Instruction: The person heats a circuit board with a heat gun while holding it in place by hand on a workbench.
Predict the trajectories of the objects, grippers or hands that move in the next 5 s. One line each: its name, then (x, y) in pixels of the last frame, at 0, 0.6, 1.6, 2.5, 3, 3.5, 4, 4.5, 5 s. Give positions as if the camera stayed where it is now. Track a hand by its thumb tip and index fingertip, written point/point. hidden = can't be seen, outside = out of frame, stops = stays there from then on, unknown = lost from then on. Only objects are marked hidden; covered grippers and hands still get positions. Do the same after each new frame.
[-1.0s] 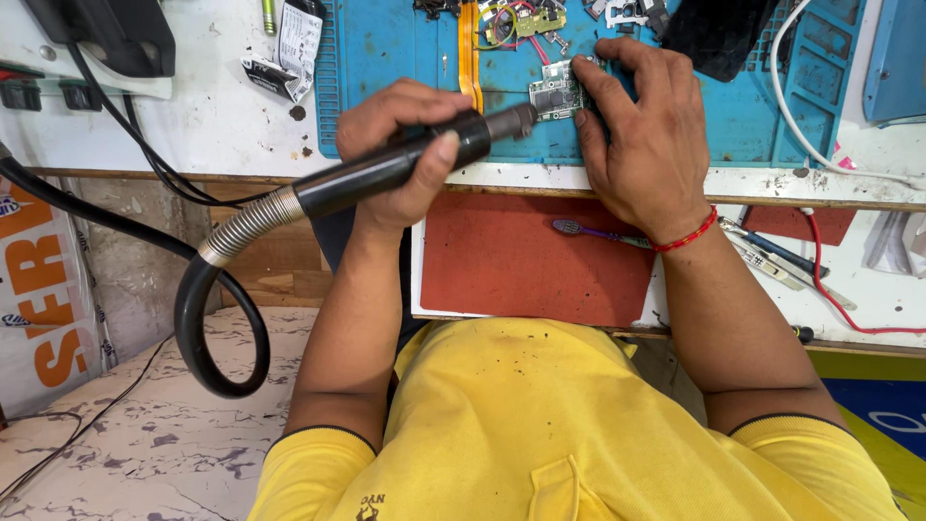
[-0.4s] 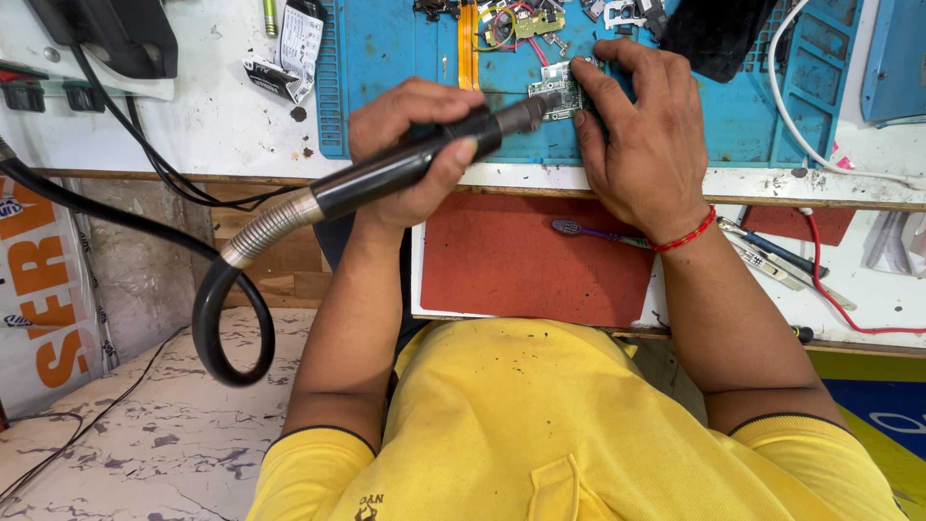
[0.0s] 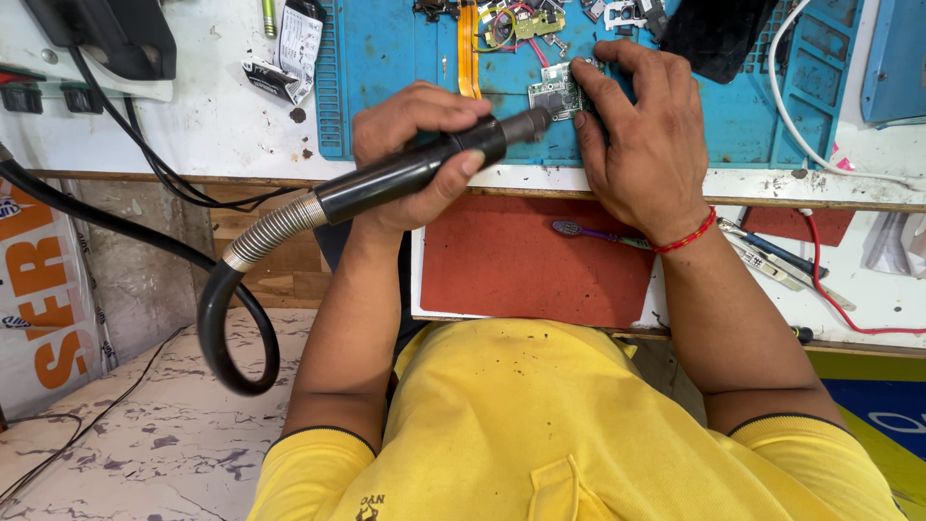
black hot air gun: (422, 161) (423, 158) (421, 151) (415, 159) (416, 162) (413, 169) (404, 157) stops
left hand: (481, 155)/(470, 122) (480, 152)/(470, 120) (481, 150)/(472, 118) (466, 141)/(455, 117) (462, 137)/(453, 114) (457, 138)/(451, 120) (446, 130)/(440, 114) stops

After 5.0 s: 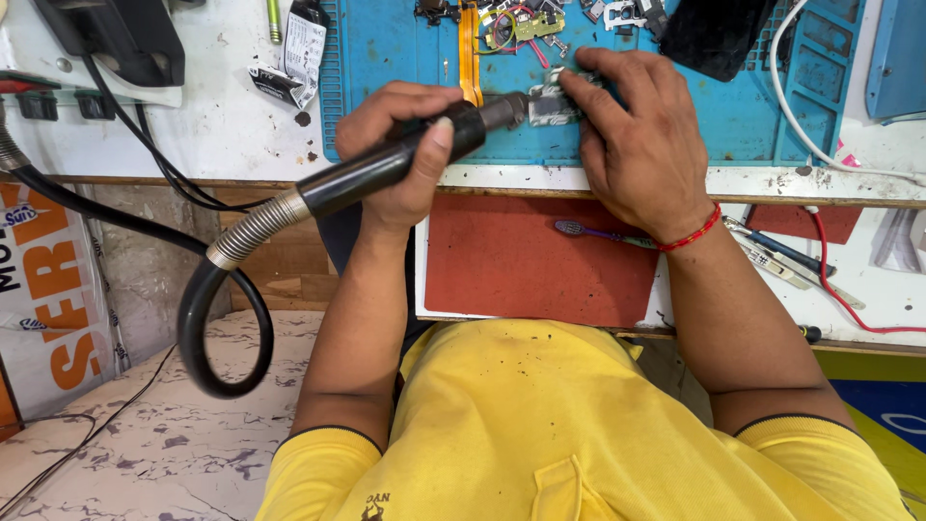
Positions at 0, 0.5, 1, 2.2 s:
left hand: (449, 132)/(443, 114) (446, 133)/(440, 119) (468, 143)/(460, 113) (438, 130)/(433, 113)

